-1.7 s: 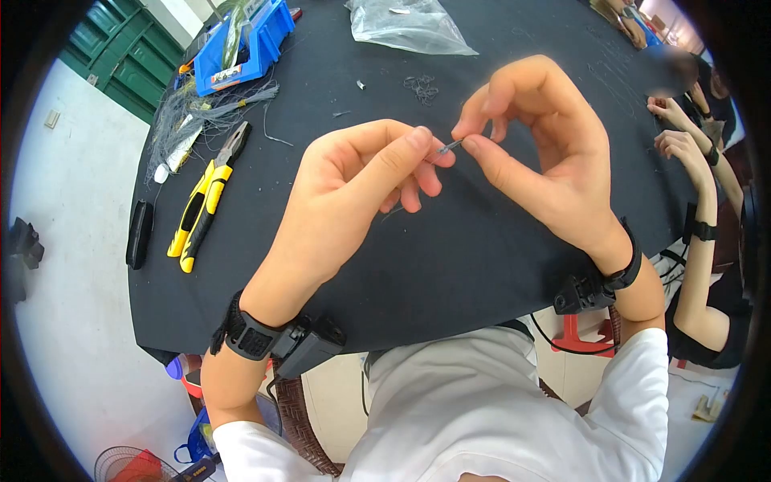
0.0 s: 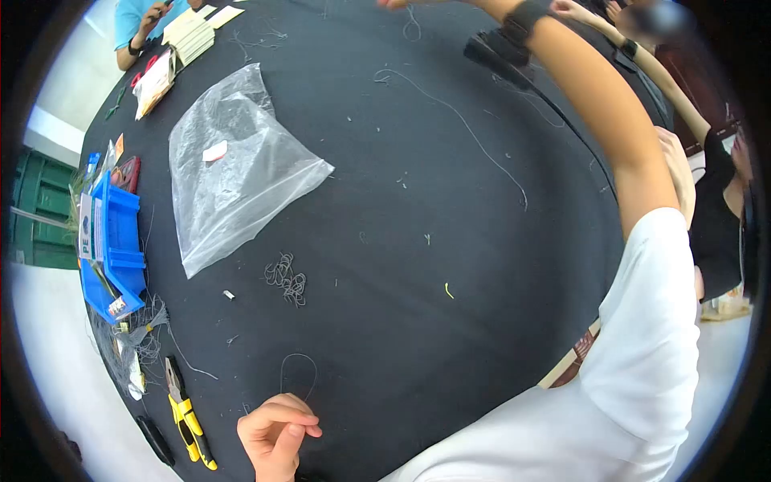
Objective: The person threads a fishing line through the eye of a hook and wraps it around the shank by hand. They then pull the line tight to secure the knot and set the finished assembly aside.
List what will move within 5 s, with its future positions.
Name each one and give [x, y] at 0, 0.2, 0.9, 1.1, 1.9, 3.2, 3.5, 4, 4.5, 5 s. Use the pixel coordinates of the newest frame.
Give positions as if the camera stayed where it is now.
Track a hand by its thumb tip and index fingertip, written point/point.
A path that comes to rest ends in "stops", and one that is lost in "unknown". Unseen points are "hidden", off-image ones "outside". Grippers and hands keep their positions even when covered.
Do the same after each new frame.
thin gray fishing line with hook: hidden [302, 366] [316, 444] [307, 481] outside [311, 474] outside outside [307, 475] [305, 459]
thin gray fishing line with hook: [460, 117] [456, 115] [341, 208] [348, 269] [377, 257] [385, 266] [383, 262] [383, 258] [362, 267] [374, 269]

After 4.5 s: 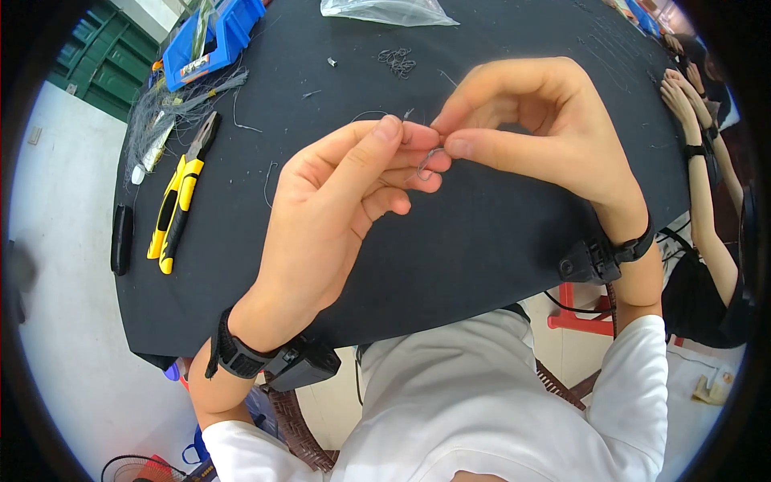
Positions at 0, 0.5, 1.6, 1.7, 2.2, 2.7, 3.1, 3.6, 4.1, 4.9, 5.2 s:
thin gray fishing line with hook: [431, 154] [438, 163] [479, 206] [479, 212] [484, 222] [481, 217] [483, 220] [464, 165] [408, 113] [440, 146] [451, 157]
left hand: [382, 118]/[429, 133] [395, 135]/[419, 134] [414, 193]/[416, 169] [415, 196]/[417, 171] [415, 200]/[416, 179] [415, 203]/[416, 183] [415, 205]/[416, 186] [413, 194]/[417, 177] [431, 183]/[430, 174] [403, 157]/[404, 146] [425, 168]/[424, 162]
right hand: [464, 147]/[451, 133] [465, 149]/[464, 146] [473, 173]/[461, 139] [471, 184]/[463, 150] [480, 179]/[466, 156] [477, 177]/[479, 153] [474, 185]/[481, 160] [500, 159]/[487, 128] [502, 141]/[461, 133] [472, 150]/[463, 133] [479, 144]/[477, 142]

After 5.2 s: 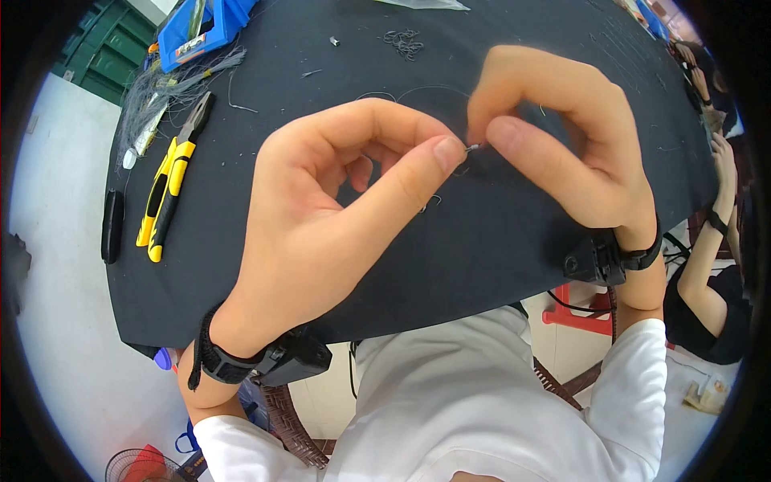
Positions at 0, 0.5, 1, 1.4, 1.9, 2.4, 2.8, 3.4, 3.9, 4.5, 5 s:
thin gray fishing line with hook: [470, 147] [474, 187] [478, 162] [498, 168] [486, 163] [483, 156] [475, 149] [483, 152] [478, 157] [468, 147] [462, 143]
left hand: [441, 158]/[438, 151] [468, 181]/[462, 169] [457, 173]/[449, 165] [420, 179]/[436, 158] [407, 172]/[438, 150] [421, 169]/[445, 139] [403, 158]/[414, 132] [398, 163]/[411, 146] [404, 170]/[422, 158] [455, 152]/[444, 139] [454, 146]/[442, 137]
right hand: [502, 135]/[499, 132] [459, 120]/[475, 193] [486, 85]/[492, 176] [520, 118]/[503, 139] [508, 173]/[508, 138] [505, 170]/[505, 137] [508, 155]/[513, 124] [508, 163]/[506, 125] [497, 175]/[495, 137] [486, 149]/[494, 137] [483, 141]/[486, 135]

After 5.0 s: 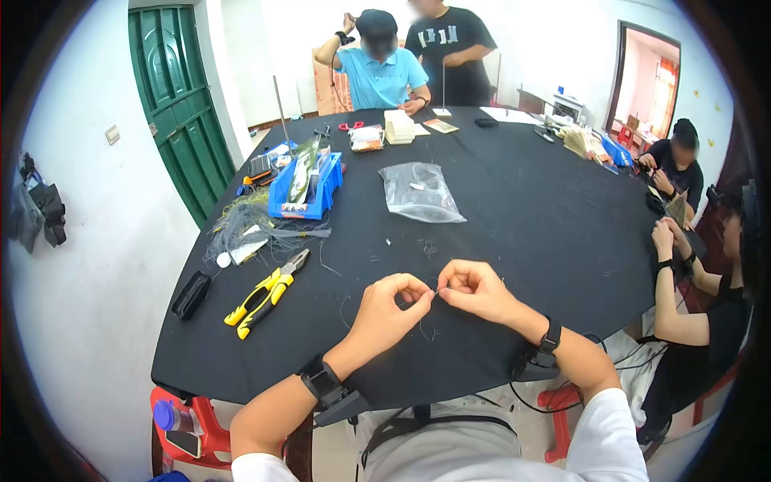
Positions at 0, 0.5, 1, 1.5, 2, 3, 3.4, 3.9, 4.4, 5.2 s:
thin gray fishing line with hook: [435, 296] [436, 294] [449, 260] [434, 249] hidden hidden hidden hidden hidden [370, 194]
left hand: [431, 297]/[428, 295] [427, 297]/[422, 295] [400, 269]/[400, 271] [391, 263]/[392, 265] [380, 264]/[393, 267] [401, 272]/[414, 282] [404, 274]/[416, 284] [410, 271]/[418, 281] [387, 246]/[399, 256] [396, 265]/[398, 275]
right hand: [444, 295]/[445, 293] [440, 297]/[441, 295] [449, 255]/[475, 261] [441, 253]/[468, 253] [395, 155]/[397, 159] [348, 154]/[349, 157] [370, 152]/[369, 149] [545, 164]/[540, 163] [593, 248]/[593, 244] [511, 243]/[502, 235]

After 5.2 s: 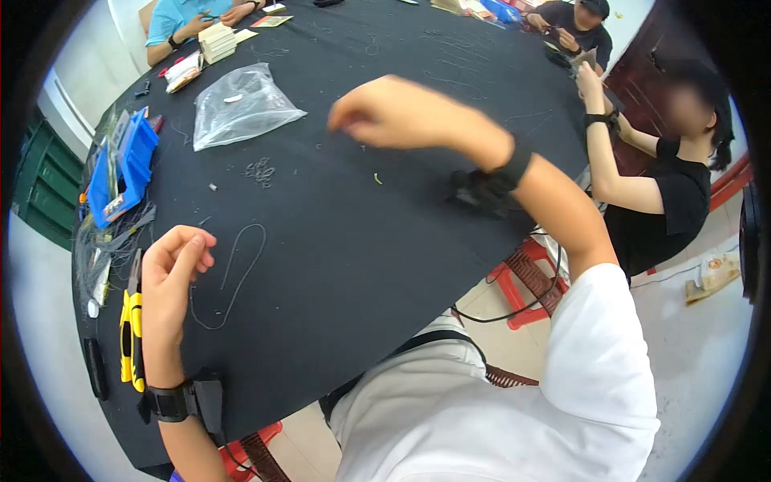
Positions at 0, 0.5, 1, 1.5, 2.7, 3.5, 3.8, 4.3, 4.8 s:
thin gray fishing line with hook: [241, 277] [241, 277] [237, 273] [212, 301] [245, 288] stops
small metal fishing hook: hidden hidden [263, 176] [270, 196] [227, 249] [231, 237] [235, 232] [236, 241] [239, 253]
left hand: [201, 236]/[212, 245] [213, 256]/[213, 251] [219, 256]/[217, 253] [183, 249]/[190, 239] [214, 264]/[210, 256] [206, 253]/[215, 242] [209, 247]/[221, 238] [215, 257]/[217, 245] [218, 249]/[196, 294]
right hand: [364, 128]/[347, 122] [338, 149]/[332, 142] [274, 167]/[273, 163] [277, 187]/[276, 182] [239, 252]/[244, 247] [240, 240]/[246, 236] [245, 235]/[250, 230] [247, 245]/[245, 242] [250, 255]/[252, 250]

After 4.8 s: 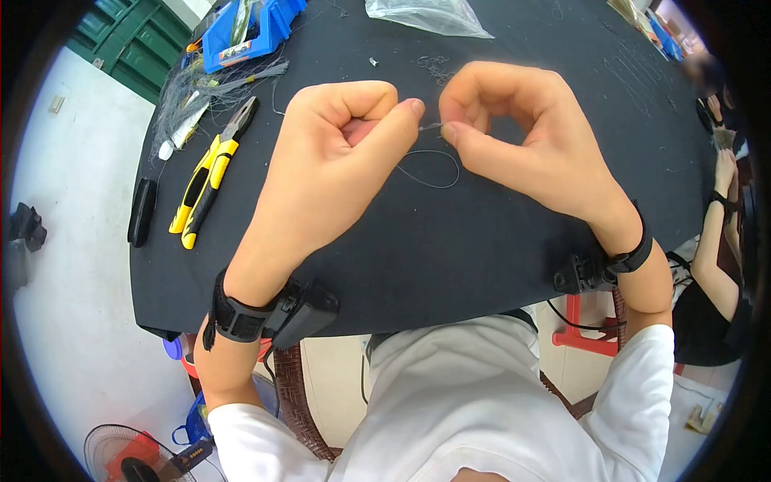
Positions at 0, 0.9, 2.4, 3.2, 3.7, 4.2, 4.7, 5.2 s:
small metal fishing hook: [440, 127] [441, 112] [460, 115] [431, 127] [428, 127] [431, 123] [440, 127] [434, 123]
left hand: [414, 109]/[356, 150] [412, 121]/[406, 100] [404, 116]/[413, 123] [414, 129]/[430, 132] [413, 127]/[435, 128] [415, 119]/[434, 119] [416, 122]/[429, 121] [413, 124]/[421, 124]
right hand: [456, 135]/[458, 132] [454, 117]/[446, 118] [474, 113]/[469, 104] [452, 124]/[443, 111] [459, 124]/[447, 111] [461, 118]/[448, 104] [457, 104]/[432, 124] [454, 125]/[442, 123]

